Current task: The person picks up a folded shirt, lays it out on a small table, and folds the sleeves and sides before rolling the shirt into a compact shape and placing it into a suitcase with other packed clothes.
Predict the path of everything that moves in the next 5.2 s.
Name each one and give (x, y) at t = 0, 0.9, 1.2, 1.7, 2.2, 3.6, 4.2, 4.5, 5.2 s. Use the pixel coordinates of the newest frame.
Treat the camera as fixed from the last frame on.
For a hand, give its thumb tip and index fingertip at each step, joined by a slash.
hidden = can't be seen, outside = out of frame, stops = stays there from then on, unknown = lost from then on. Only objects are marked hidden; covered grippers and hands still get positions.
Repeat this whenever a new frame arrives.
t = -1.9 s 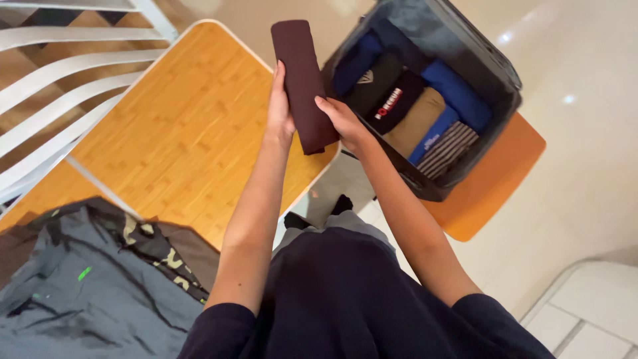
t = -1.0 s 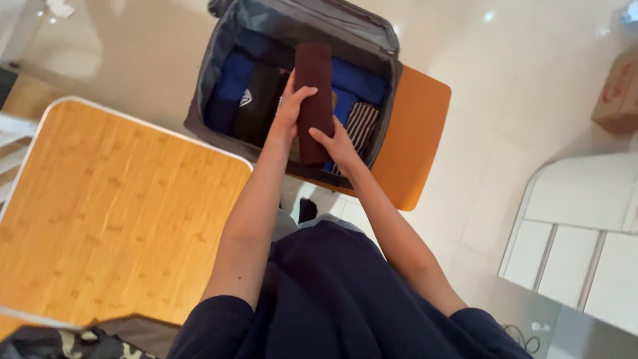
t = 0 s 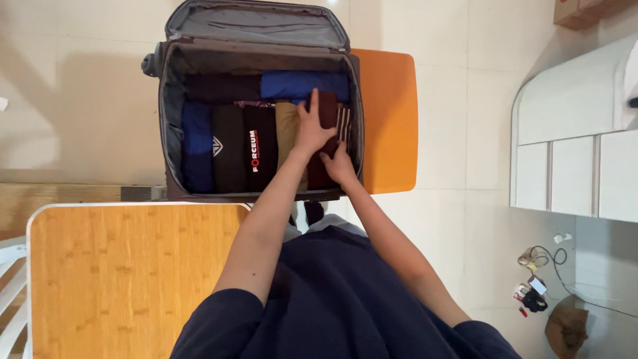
rolled maroon shirt: (324, 138) (324, 144) (320, 142) outside stops
left hand: (332, 132)/(312, 90) (334, 137)/(335, 116) (332, 141)/(329, 116) (303, 137)/(292, 107) (235, 144)/(207, 123) outside outside outside outside
right hand: (321, 153)/(339, 140) (323, 173)/(329, 172) (321, 172)/(326, 166) (306, 136)/(309, 130) (238, 143)/(227, 115) (62, 312)/(7, 316) (39, 338)/outside (32, 357)/outside outside

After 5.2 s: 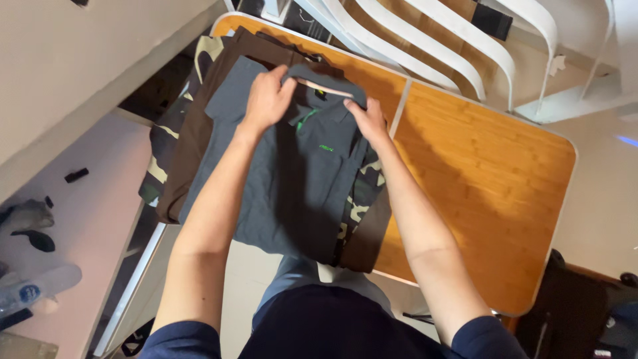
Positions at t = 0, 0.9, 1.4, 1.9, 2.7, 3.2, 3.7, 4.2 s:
gray polo shirt with green logo: (284, 170) (361, 170) (426, 191) (435, 199) (483, 242) (472, 213) (443, 213) (424, 223)
left hand: (293, 79)/(284, 81) (369, 118)/(355, 101) (439, 126)/(426, 114) (442, 121)/(436, 112) (461, 194)/(483, 177) (458, 120)/(455, 107) (421, 145)/(410, 138) (395, 146)/(389, 129)
right hand: (348, 103)/(352, 102) (458, 158)/(455, 143) (567, 153)/(563, 151) (573, 164)/(569, 156) (637, 242)/(629, 220) (599, 153)/(597, 137) (542, 174)/(543, 165) (500, 178)/(520, 162)

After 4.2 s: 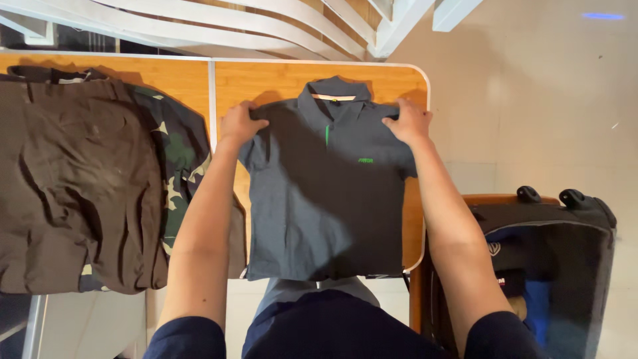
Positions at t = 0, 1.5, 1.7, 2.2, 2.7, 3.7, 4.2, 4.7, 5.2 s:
gray polo shirt with green logo: (327, 189) (319, 171) (319, 170) (320, 170) (319, 167) (338, 185) (338, 185) (331, 179) (331, 185)
left hand: (266, 123)/(255, 106) (210, 107)/(187, 105) (234, 112)/(229, 106) (297, 137)/(282, 110) (296, 148)/(279, 121) (302, 225)/(285, 202) (352, 212)/(340, 186) (390, 201)/(372, 180) (408, 215)/(393, 217)
right hand: (384, 119)/(398, 96) (432, 102)/(443, 100) (407, 112)/(417, 96) (348, 134)/(363, 109) (349, 146)/(367, 117) (368, 206)/(381, 179) (405, 174)/(420, 149) (422, 132)/(434, 110) (422, 104)/(440, 90)

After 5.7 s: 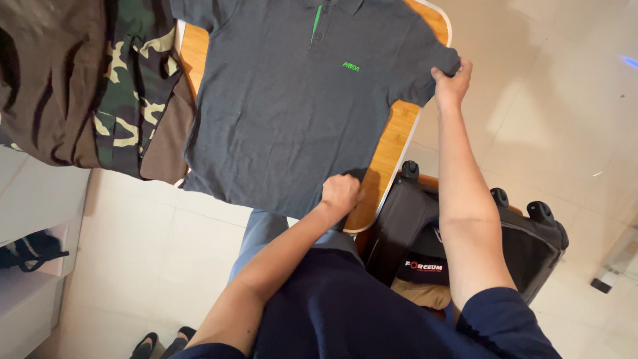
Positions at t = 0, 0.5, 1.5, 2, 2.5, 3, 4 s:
gray polo shirt with green logo: (294, 105) (301, 103) (302, 94) (302, 102) (301, 110) (298, 118) (289, 152)
left hand: (360, 196)/(349, 195) (345, 205)/(346, 205) (321, 197)/(311, 189) (307, 212)/(302, 205) (313, 210)/(306, 208) (310, 204)/(307, 200) (304, 205)/(303, 195)
right hand: (434, 70)/(456, 58) (443, 60)/(471, 44) outside (368, 36)/(372, 25) (340, 114)/(352, 86) (322, 167)/(335, 143) (306, 247)/(306, 239)

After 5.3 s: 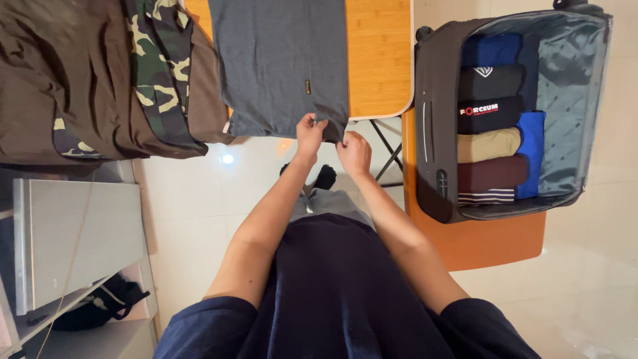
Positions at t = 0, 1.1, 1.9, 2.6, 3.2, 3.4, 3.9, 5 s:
gray polo shirt with green logo: (282, 42) outside outside outside outside outside outside outside
left hand: (325, 120)/(324, 118) (307, 101)/(283, 77) (287, 51)/(260, 34) (278, 41)/(253, 31) (285, 57)/(277, 56) (289, 75)/(282, 74) (297, 104)/(288, 84) (323, 111)/(322, 74)
right hand: (339, 143)/(346, 145) (318, 91)/(313, 64) (291, 5)/outside outside outside outside outside outside

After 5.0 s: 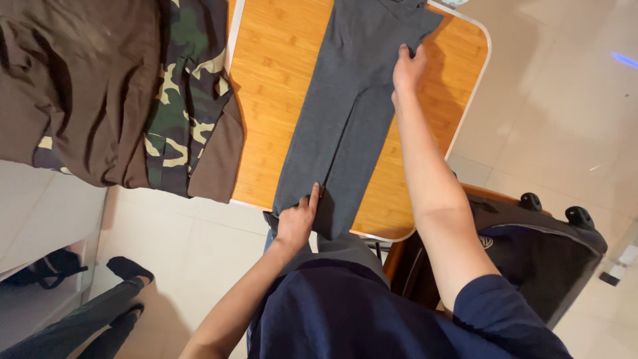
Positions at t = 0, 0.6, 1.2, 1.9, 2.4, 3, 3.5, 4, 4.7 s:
gray polo shirt with green logo: (349, 108) (348, 107) (342, 120) (340, 143) (334, 138) (334, 135) (333, 135) (334, 130) (340, 117)
left hand: (303, 217)/(315, 183) (303, 226)/(307, 198) (308, 222)/(312, 194) (303, 229)/(304, 223) (283, 197)/(279, 186) (288, 205)/(286, 205) (288, 211)/(287, 208) (285, 206)/(270, 201) (329, 143)/(325, 110)
right hand: (404, 44)/(404, 40) (397, 39)/(401, 31) (352, 115)/(358, 101) (311, 194)/(315, 197) (304, 205)/(310, 196) (309, 204)/(315, 203) (308, 201)/(317, 202) (309, 193)/(319, 200) (368, 105)/(376, 94)

